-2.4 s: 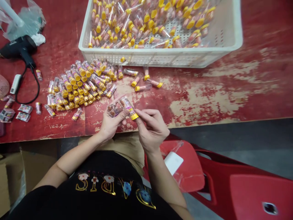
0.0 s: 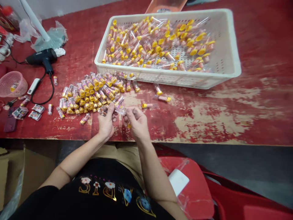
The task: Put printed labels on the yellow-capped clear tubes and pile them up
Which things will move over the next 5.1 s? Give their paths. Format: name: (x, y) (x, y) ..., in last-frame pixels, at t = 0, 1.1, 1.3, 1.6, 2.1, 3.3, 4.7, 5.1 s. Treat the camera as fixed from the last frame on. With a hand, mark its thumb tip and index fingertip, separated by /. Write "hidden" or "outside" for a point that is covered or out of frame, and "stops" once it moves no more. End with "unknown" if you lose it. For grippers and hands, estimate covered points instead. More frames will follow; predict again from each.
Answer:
yellow-capped clear tube: (127, 120) (133, 117) (134, 117) (133, 115) (124, 80) hidden hidden hidden
yellow-capped clear tube: (149, 106) (149, 106) (149, 106) (149, 106) (149, 106) (172, 120) (135, 118) (135, 108)
bunch of printed sleeve labels: (106, 111) (113, 115) (115, 116) (115, 115) (107, 114) (128, 111) (120, 117) (119, 111)
left hand: (117, 103)/(111, 108) (133, 117)/(128, 104) (135, 119)/(130, 103) (135, 117)/(129, 101) (112, 106)/(112, 105) (128, 104)/(125, 108) (134, 116)/(131, 107) (127, 108)/(125, 104)
right hand: (127, 111)/(126, 112) (141, 126)/(142, 117) (141, 125)/(142, 120) (140, 124)/(142, 118) (127, 80)/(125, 77) (162, 121)/(156, 114) (140, 124)/(144, 119) (138, 112)/(138, 107)

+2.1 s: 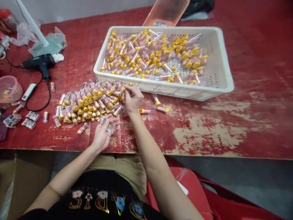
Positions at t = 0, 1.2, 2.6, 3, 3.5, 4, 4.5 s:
yellow-capped clear tube: (146, 111) (175, 138) (136, 133) (135, 119) (127, 108) stops
yellow-capped clear tube: (161, 109) (161, 109) (161, 109) (161, 109) (161, 116) (126, 129) (130, 130)
bunch of printed sleeve labels: (106, 125) (128, 124) (120, 131) (118, 122) (117, 123) (118, 126) (117, 128)
left hand: (111, 117)/(111, 115) (129, 118)/(125, 121) (135, 132)/(131, 120) (127, 120)/(125, 115) (115, 116)/(122, 111) (119, 120)/(124, 119) (118, 121)/(117, 126)
right hand: (126, 90)/(124, 87) (164, 138)/(158, 128) (141, 139)/(146, 136) (138, 124)/(138, 119) (155, 114)/(154, 112) (123, 129)/(123, 124) (130, 131)/(131, 123)

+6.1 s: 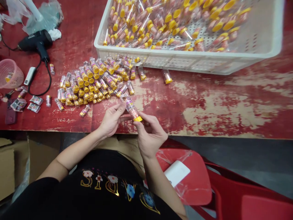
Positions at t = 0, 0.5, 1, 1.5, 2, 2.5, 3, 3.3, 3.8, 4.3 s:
yellow-capped clear tube: (133, 111) (132, 107) (134, 112) (133, 103) (136, 88) stops
labeled yellow-capped tube: (85, 111) (85, 111) (85, 111) (85, 111) (85, 113) (59, 100) hidden hidden hidden hidden
stack of printed sleeve labels: (36, 100) (36, 100) (36, 100) (36, 100) (36, 100) (36, 100) (36, 100) (36, 100) (36, 100) (33, 106)
left hand: (130, 105)/(133, 109) (132, 109)/(128, 96) (134, 115)/(130, 99) (120, 111)/(117, 100) (85, 118)/(82, 113) (63, 100)/(58, 98) (54, 113)/(49, 109) (71, 106)/(68, 100) (38, 122)/(38, 118) (43, 109)/(29, 103)
right hand: (133, 122)/(139, 113) (135, 121)/(139, 110) (140, 121)/(142, 116) (141, 106)/(141, 104) (140, 93)/(142, 85) (140, 96)/(144, 89) (163, 84)/(164, 78) (183, 33)/(185, 32) unknown

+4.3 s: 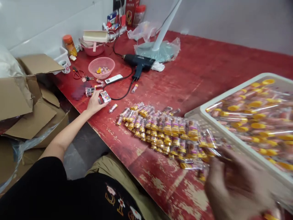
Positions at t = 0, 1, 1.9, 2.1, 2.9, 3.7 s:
stack of printed sleeve labels: (105, 97) (151, 164) (188, 195) (191, 198) (196, 194) (185, 185)
left hand: (109, 105)/(105, 92) (149, 165)/(153, 157) (188, 204)/(183, 174) (187, 192)/(186, 177) (201, 203)/(195, 188) (206, 191)/(196, 178)
right hand: (190, 152)/(197, 142) (181, 177)/(178, 175) (199, 205)/(189, 198) (201, 209)/(192, 203) (200, 203)/(194, 193) (191, 196)/(189, 190)

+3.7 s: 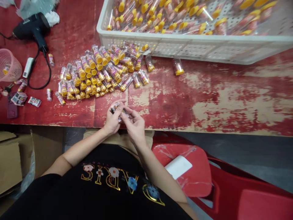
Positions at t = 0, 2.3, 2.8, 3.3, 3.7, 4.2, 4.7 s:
white perforated plastic basket: (197, 24) outside (210, 4) (215, 31) (219, 39) (233, 37) (233, 37)
stack of printed sleeve labels: (117, 110) (89, 4) outside outside outside (142, 82) (128, 97)
yellow-capped clear tube: hidden hidden hidden hidden outside (210, 87) (162, 104)
left hand: (124, 102)/(123, 98) (105, 7)/(93, 5) (108, 10)/(102, 1) (120, 3)/outside outside (161, 74)/(153, 80) (143, 90)/(140, 92)

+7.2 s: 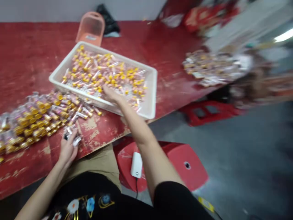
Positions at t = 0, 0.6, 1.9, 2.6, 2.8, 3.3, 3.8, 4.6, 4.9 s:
yellow-capped clear tube: hidden (90, 132) (95, 136) (96, 126) (95, 125) (98, 134) (94, 141) (102, 136) (99, 134)
left hand: (81, 129)/(76, 128) (79, 131)/(75, 130) (81, 133)/(78, 133) (80, 132)/(77, 131) (82, 133)/(78, 133) (89, 129)/(84, 125) (80, 132)/(75, 126) (80, 131)/(74, 129) (82, 134)/(78, 130)
right hand: (102, 90)/(103, 88) (81, 136)/(84, 134) (98, 137)/(100, 129) (90, 126)/(92, 124) (90, 126)/(93, 125) (92, 138)/(93, 132) (91, 139)/(89, 136) (105, 130)/(99, 127) (100, 135)/(103, 129)

